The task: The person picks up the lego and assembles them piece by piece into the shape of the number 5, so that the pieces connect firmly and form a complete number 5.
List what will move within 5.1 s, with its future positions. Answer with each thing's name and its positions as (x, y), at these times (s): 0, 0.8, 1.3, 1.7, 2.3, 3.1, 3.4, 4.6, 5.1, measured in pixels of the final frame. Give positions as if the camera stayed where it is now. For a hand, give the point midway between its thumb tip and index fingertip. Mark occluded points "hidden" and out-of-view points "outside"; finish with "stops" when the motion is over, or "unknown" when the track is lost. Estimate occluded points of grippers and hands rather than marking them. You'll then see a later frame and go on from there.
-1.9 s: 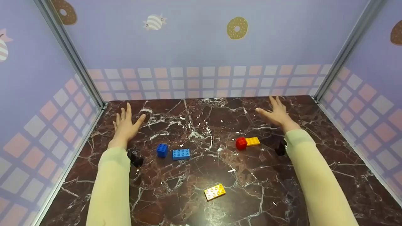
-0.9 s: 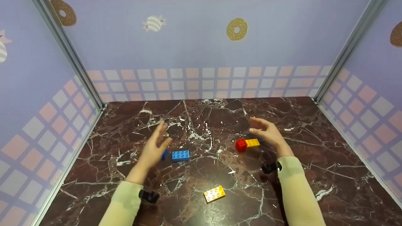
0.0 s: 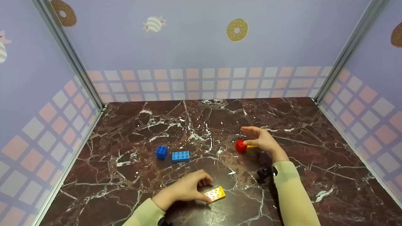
yellow flat lego brick: (215, 195) (216, 192) (214, 177) (212, 169) (211, 169) (211, 169) (211, 169) stops
red square lego brick: (241, 146) (241, 146) (241, 145) (240, 145) (237, 144) (221, 154) (217, 159) (216, 165) (216, 165)
left hand: (210, 189) (209, 190) (207, 175) (206, 167) stops
right hand: (240, 133) (239, 140) (239, 141) (238, 141) (236, 140) (219, 151) (215, 155) (214, 163) (214, 164)

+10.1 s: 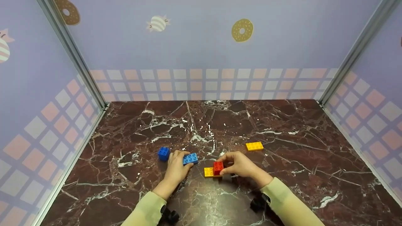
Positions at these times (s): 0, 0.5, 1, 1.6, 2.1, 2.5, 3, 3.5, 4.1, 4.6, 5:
light blue flat lego brick: (190, 159) (196, 157) (205, 156) (212, 161) stops
left hand: (190, 155) (196, 153) (203, 153) (210, 157) stops

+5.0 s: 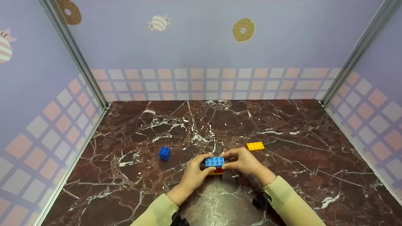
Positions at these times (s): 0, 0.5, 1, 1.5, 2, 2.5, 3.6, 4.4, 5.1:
left hand: (212, 159) (211, 158) (210, 157) (210, 158) (210, 157) (209, 157) (201, 149) (181, 137) (163, 140)

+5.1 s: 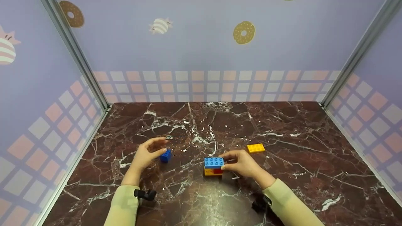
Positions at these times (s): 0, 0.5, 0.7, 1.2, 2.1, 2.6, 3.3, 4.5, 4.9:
dark blue square lego brick: (165, 156) (165, 155) (165, 155) (165, 154) (181, 148) (192, 150) (204, 153) (209, 156) (210, 157)
left hand: (164, 142) (163, 149) (163, 150) (163, 150) (179, 145) (189, 147) (201, 150) (207, 153) (207, 154)

